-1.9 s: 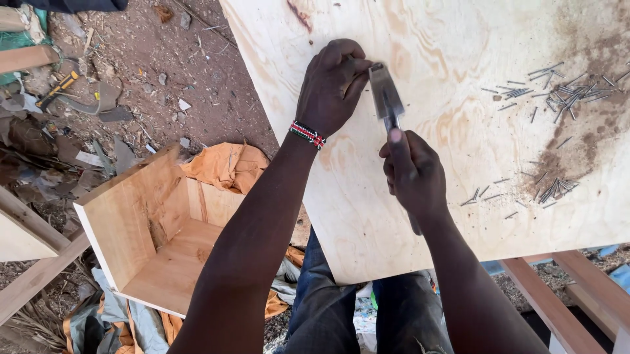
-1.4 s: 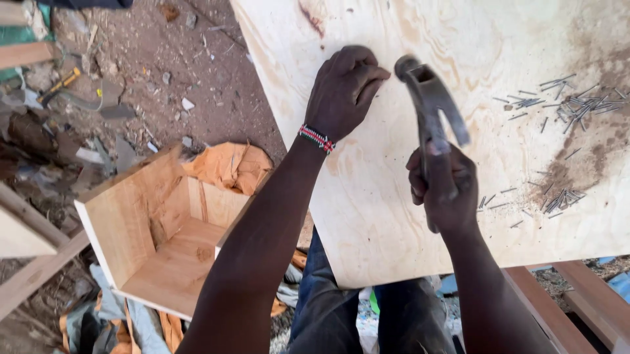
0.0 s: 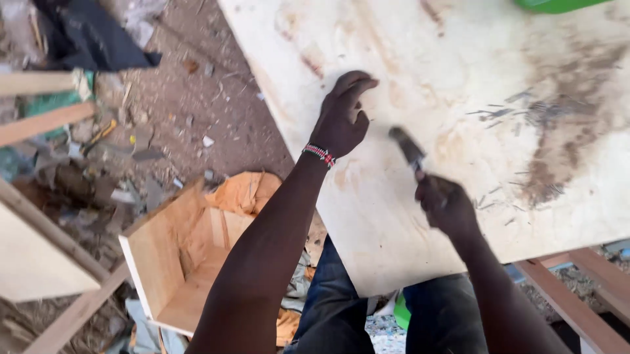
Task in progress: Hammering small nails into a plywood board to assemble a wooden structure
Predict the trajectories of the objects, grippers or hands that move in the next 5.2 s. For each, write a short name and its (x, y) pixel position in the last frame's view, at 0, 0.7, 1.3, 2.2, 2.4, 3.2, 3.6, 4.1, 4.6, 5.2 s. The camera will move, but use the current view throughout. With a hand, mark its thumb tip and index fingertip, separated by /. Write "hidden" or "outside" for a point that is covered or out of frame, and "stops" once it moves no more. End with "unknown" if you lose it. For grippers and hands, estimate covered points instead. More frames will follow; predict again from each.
metal claw hammer: (417, 167) (461, 269) (457, 268) (405, 169) (403, 86) (386, 38) (378, 41) (368, 51) (404, 115) (444, 233)
small steel nail: hidden hidden (406, 129) (345, 17) (346, 17) (344, 19) hidden hidden hidden hidden
left hand: (360, 116)/(380, 83) (477, 114)/(472, 107) (401, 129)/(408, 122) (340, 17)/(343, 15) (340, 18)/(343, 16) (338, 19)/(341, 14) (324, 35)/outside (321, 34)/outside (347, 32)/outside (490, 108)/(489, 106)
right hand: (424, 182)/(418, 198) (464, 275)/(466, 300) (460, 277)/(461, 302) (410, 168)/(397, 194) (412, 93)/(386, 130) (386, 45)/(376, 88) (378, 49)/(372, 93) (381, 55)/(384, 65) (406, 122)/(402, 157) (448, 241)/(442, 266)

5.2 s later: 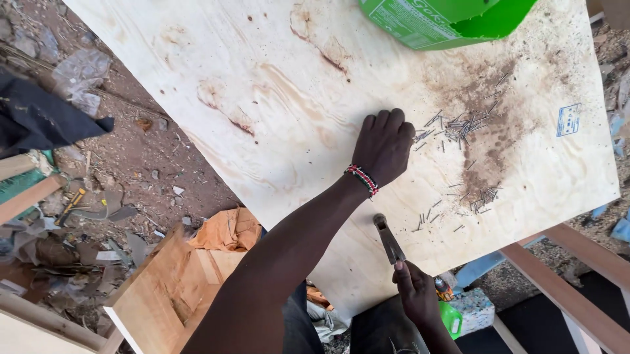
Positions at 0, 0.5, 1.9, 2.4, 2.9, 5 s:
metal claw hammer: (396, 254) (393, 255) (210, 50) (232, 38) (221, 53) (447, 300)
small steel nail: hidden (339, 105) hidden (203, 17) hidden hidden
left hand: (407, 138)/(404, 137) (333, 115)/(340, 105) (201, 23)/(202, 14) (200, 21)/(202, 14) (199, 28)/(189, 0) (434, 244)/(464, 229)
right hand: (400, 262)/(399, 285) (397, 264)/(393, 287) (213, 47)/(227, 82) (227, 47)/(244, 89) (225, 52)/(245, 91) (438, 315)/(429, 326)

